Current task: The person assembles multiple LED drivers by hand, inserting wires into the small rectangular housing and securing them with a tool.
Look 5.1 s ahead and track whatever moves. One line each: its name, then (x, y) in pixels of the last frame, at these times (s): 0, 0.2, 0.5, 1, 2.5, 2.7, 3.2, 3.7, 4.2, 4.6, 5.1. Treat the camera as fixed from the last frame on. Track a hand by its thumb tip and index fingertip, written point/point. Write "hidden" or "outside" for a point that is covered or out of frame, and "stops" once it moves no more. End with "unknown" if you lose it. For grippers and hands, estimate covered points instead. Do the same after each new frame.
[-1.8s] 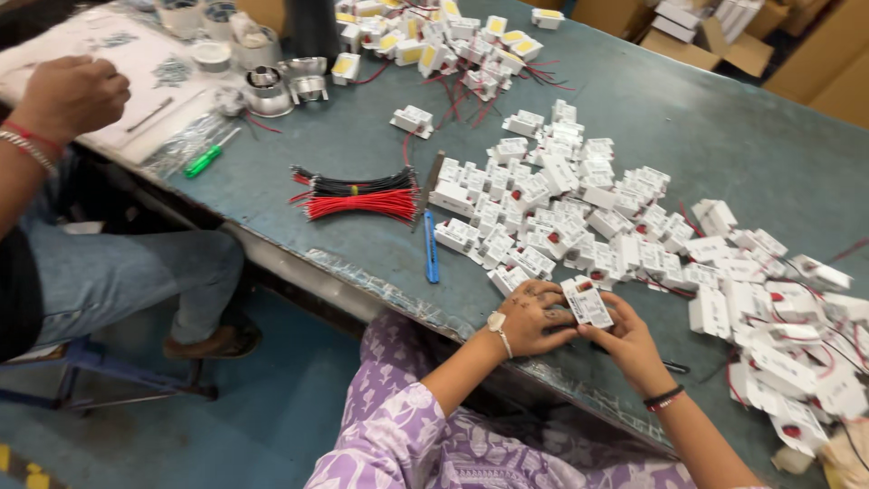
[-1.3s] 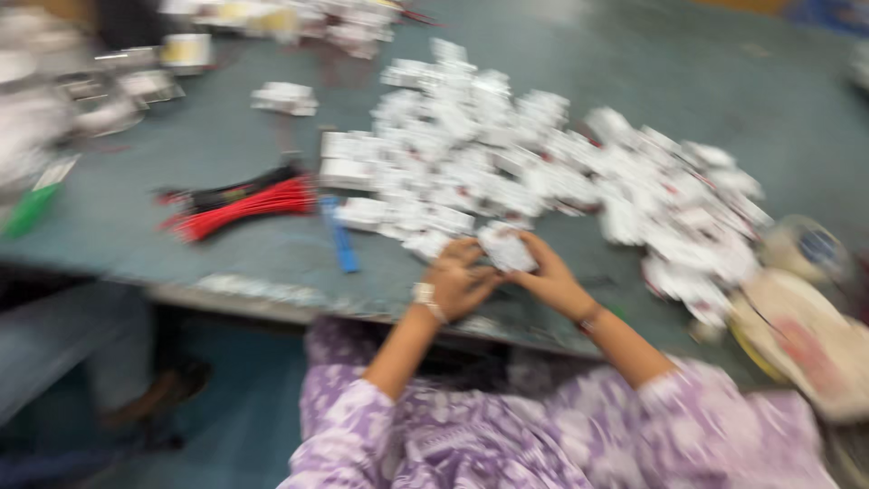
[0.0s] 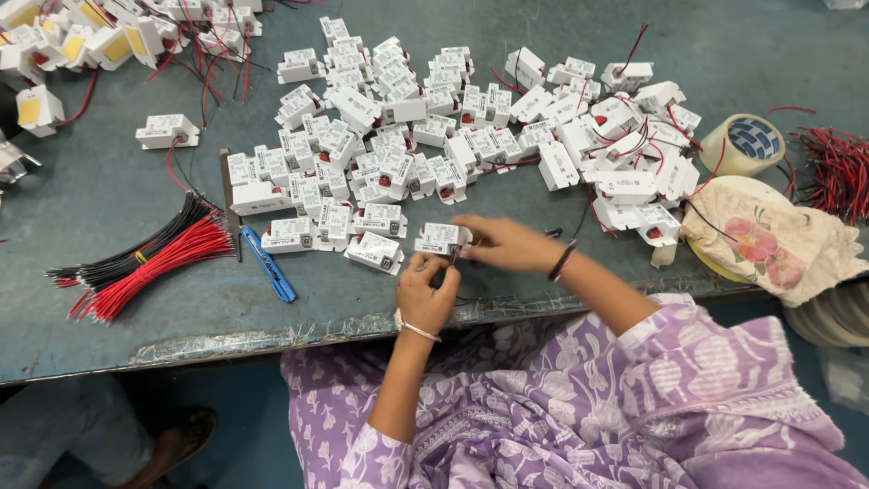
white LED driver: (443, 240) (451, 262) (454, 265) (480, 261) (454, 212) (477, 212) (444, 211) stops
black-handled screwdriver: (551, 234) (490, 250) (487, 248) (512, 254) (592, 158) (595, 193) (546, 215) (494, 237) (517, 259) (508, 264) (512, 268)
white LED driver: (557, 164) (557, 164) (557, 164) (557, 164) (557, 164) (590, 180) (546, 168) (497, 272) (490, 264) (487, 261) (495, 263)
small bunch of short red and black wires: hidden hidden hidden hidden hidden hidden (461, 235) (446, 249) (466, 272) (472, 285) (455, 263)
left hand: (455, 269)/(452, 267) (457, 289)/(450, 287) (455, 288)/(449, 288) (478, 283)/(473, 281) (464, 240)/(462, 220) (477, 242)/(474, 211) (451, 245)/(458, 227) (445, 248)/(451, 236) (467, 275)/(467, 271) (475, 289)/(474, 284) (451, 267)/(452, 262)
right hand: (470, 257)/(459, 226) (499, 255)/(481, 228) (505, 254)/(483, 237) (541, 199)/(533, 235) (565, 171)/(582, 167) (567, 207)/(587, 189) (530, 194)/(547, 174) (479, 245)/(501, 248) (522, 201)/(534, 243) (518, 216)/(531, 250) (523, 220)/(533, 252)

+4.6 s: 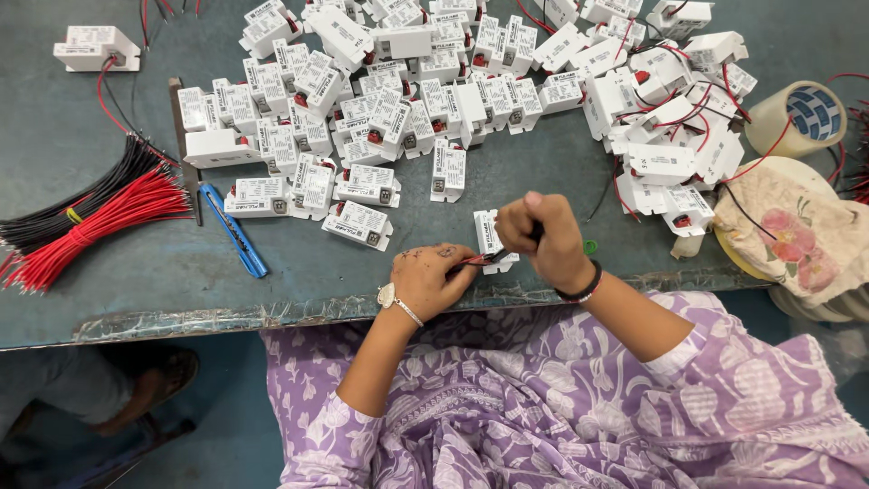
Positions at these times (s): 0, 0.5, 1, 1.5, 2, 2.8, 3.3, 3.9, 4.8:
black-handled screwdriver: (516, 243) (521, 247) (727, 107) (684, 120) (704, 96) (513, 259) (573, 203) (538, 270) (533, 268)
white LED driver: (492, 239) (501, 246) (478, 221) (478, 207) stops
white LED driver: hidden hidden hidden hidden (677, 98) (496, 287) (490, 262) (504, 260) (505, 264)
small bunch of short red and black wires: (471, 261) (454, 237) (505, 256) hidden hidden (442, 282) (460, 255) (483, 274) (486, 275)
left hand: (474, 266)/(474, 259) (449, 241)/(450, 235) (489, 261)/(508, 241) (410, 278)/(411, 236) (460, 269)/(473, 243) (459, 280)/(471, 269) (457, 259)/(460, 244) (485, 279)/(477, 273) (485, 282)/(480, 275)
right hand: (537, 195)/(545, 233) (542, 199)/(547, 233) (687, 74)/(704, 105) (684, 138)/(672, 103) (673, 110)/(688, 85) (510, 286)/(501, 270) (531, 223)/(533, 225) (554, 225)/(566, 263) (546, 235)/(555, 269)

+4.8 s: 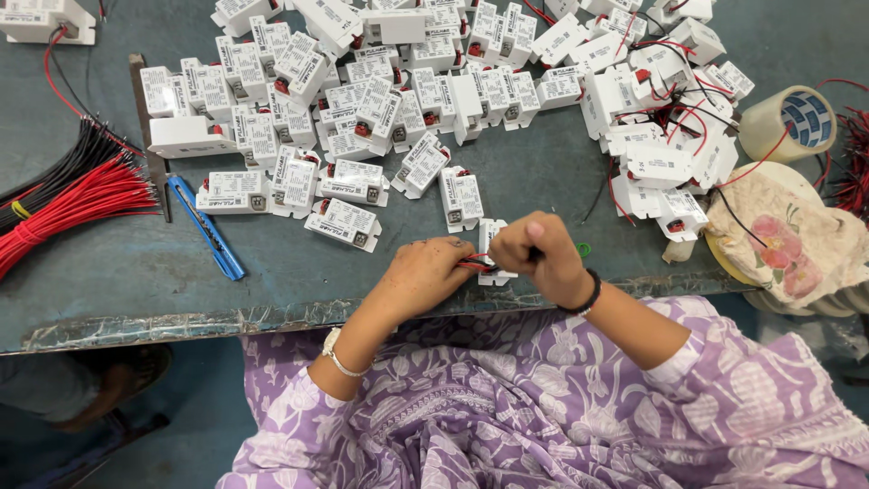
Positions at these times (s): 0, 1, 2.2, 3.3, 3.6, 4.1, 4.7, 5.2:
black-handled screwdriver: (523, 255) (518, 262) (581, 265) (552, 283) (643, 173) (696, 150) (539, 274) (575, 228)
white LED driver: (460, 198) (460, 198) (460, 198) (460, 198) (460, 198) (432, 181) (447, 204) (447, 204)
white LED driver: (494, 251) (513, 275) (523, 264) (515, 164) stops
white LED driver: (657, 164) (657, 164) (657, 164) (657, 164) (660, 160) (663, 155) (486, 227) (489, 232)
small bunch of short red and black wires: (472, 262) (478, 289) (476, 272) (450, 292) (538, 334) (478, 194) (431, 236) (488, 261)
left hand: (471, 269)/(466, 261) (478, 291)/(472, 280) (474, 277)/(473, 268) (449, 288)/(446, 285) (540, 336)/(537, 321) (471, 196)/(468, 162) (442, 229)/(457, 206) (499, 262)/(487, 255)
right hand: (538, 221)/(545, 257) (532, 205)/(542, 241) (653, 209)/(615, 255) (558, 253)/(565, 284) (674, 108)/(650, 150) (656, 183)/(668, 145) (501, 207)/(479, 208) (594, 143)/(568, 177)

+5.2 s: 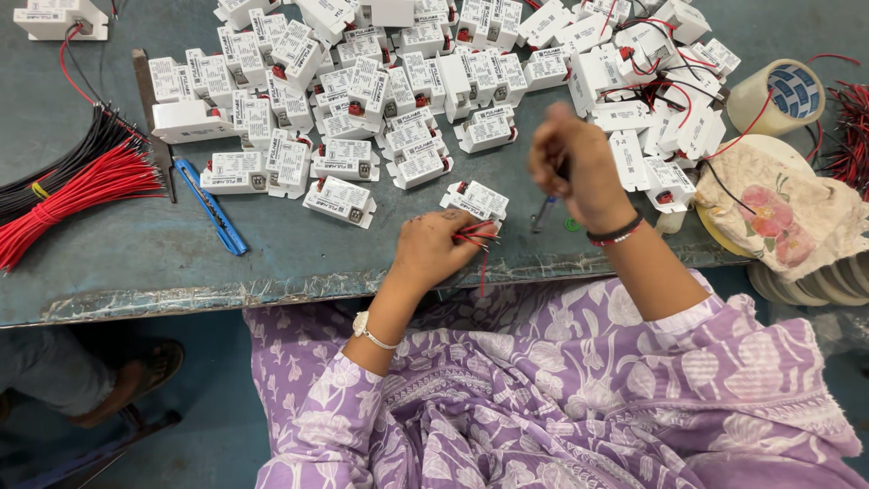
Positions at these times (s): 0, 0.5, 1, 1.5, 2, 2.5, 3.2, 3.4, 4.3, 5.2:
black-handled screwdriver: (553, 194) (530, 208) (523, 220) (538, 193) (650, 132) (608, 148) (527, 242) (528, 180) (507, 246) (628, 113)
white LED driver: (474, 205) (483, 213) (483, 220) (480, 213) (439, 178) (448, 188) stops
white LED driver: (626, 160) (626, 160) (626, 160) (626, 160) (625, 153) (614, 176) (477, 233) (483, 226) (484, 229) (511, 171)
small bunch of short red and black wires: (474, 234) (474, 242) (483, 254) (503, 282) (482, 201) (413, 211) (449, 264) (464, 260) (470, 266) (549, 189)
left hand: (484, 234)/(473, 228) (483, 251)/(479, 239) (485, 258)/(486, 247) (497, 283)/(498, 268) (465, 207)/(473, 174) (429, 207)/(449, 199) (463, 253)/(451, 240) (458, 270)/(464, 252) (467, 266)/(463, 262) (534, 190)/(530, 172)
right hand: (567, 111)/(544, 145) (566, 145)/(564, 197) (536, 172)/(544, 215) (580, 115)/(569, 171) (617, 158)/(642, 140) (590, 177)/(607, 143) (484, 200)/(467, 185) (500, 183)/(497, 177) (530, 207)/(542, 250) (615, 134)/(620, 107)

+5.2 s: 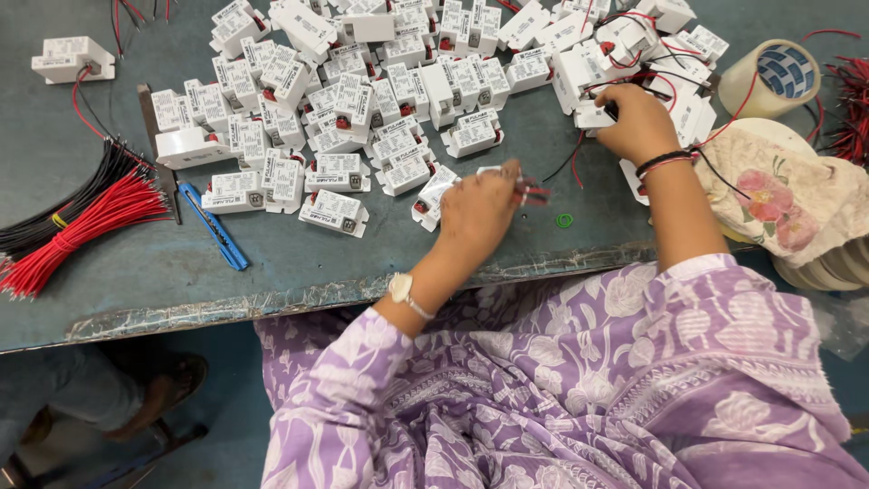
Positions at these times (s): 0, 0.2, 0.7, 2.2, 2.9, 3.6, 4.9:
black-handled screwdriver: (610, 110) (603, 109) (599, 178) (501, 260) (534, 211) (645, 139) (513, 207)
white LED driver: (492, 175) (483, 169) (460, 151) stops
white LED driver: (595, 114) (592, 115) (558, 134) (478, 246) (480, 241) (465, 199) (386, 98)
white LED driver: (637, 181) (637, 181) (637, 181) (637, 181) (637, 181) (629, 174) (473, 231)
small bunch of short red and black wires: (530, 190) (494, 132) (447, 277) (479, 289) (472, 307) (456, 213) (446, 266)
left hand: (516, 192)/(510, 175) (474, 130)/(476, 113) (468, 245)/(475, 212) (474, 294)/(475, 281) (463, 297)/(466, 280) (477, 228)/(443, 171) (438, 276)/(445, 246)
right hand: (599, 131)/(601, 104) (592, 130)/(596, 107) (573, 106)/(556, 122) (536, 227)/(550, 264) (552, 147)/(567, 206) (619, 166)/(641, 154) (486, 222)/(498, 225)

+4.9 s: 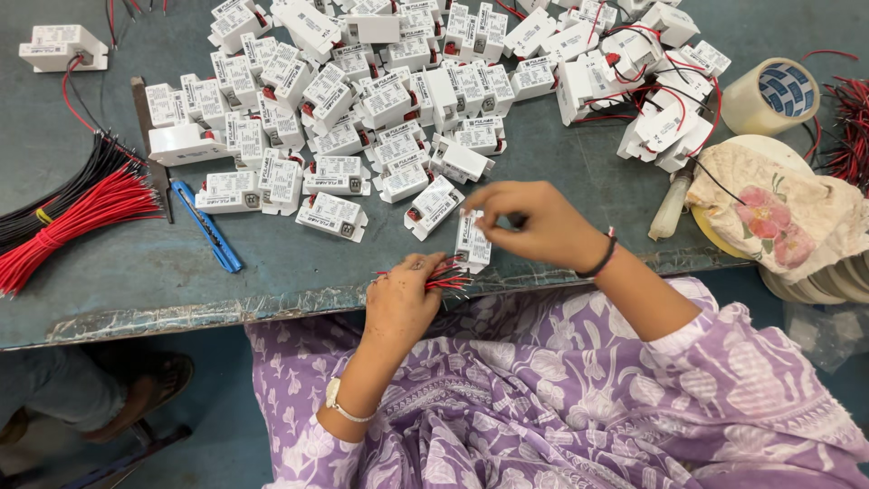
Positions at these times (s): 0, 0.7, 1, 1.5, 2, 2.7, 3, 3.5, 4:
black-handled screwdriver: (515, 219) (489, 254) (489, 254) (491, 248) (499, 238) (463, 282) (594, 228) (554, 204) (667, 126)
white LED driver: (472, 240) (474, 241) (477, 251) (474, 242) (475, 238) (475, 238) (480, 247) (464, 233) outside
small bunch of short red and black wires: (443, 276) (449, 279) (455, 279) (458, 275) (398, 295) (435, 324) (389, 281) (356, 233) (356, 232)
left hand: (434, 285)/(442, 255) (441, 287)/(448, 261) (443, 283)/(454, 265) (442, 279)/(453, 258) (424, 279)/(433, 299) (443, 324)/(452, 331) (408, 275)/(429, 284) (382, 223)/(397, 219) (382, 221)/(399, 218)
right hand: (487, 233)/(499, 236) (512, 207)/(527, 254) (493, 209)/(514, 251) (519, 187)/(529, 230) (528, 154)/(529, 205) (433, 307)/(443, 291) (486, 285)/(476, 223) (472, 267)/(471, 234) (668, 143)/(651, 107)

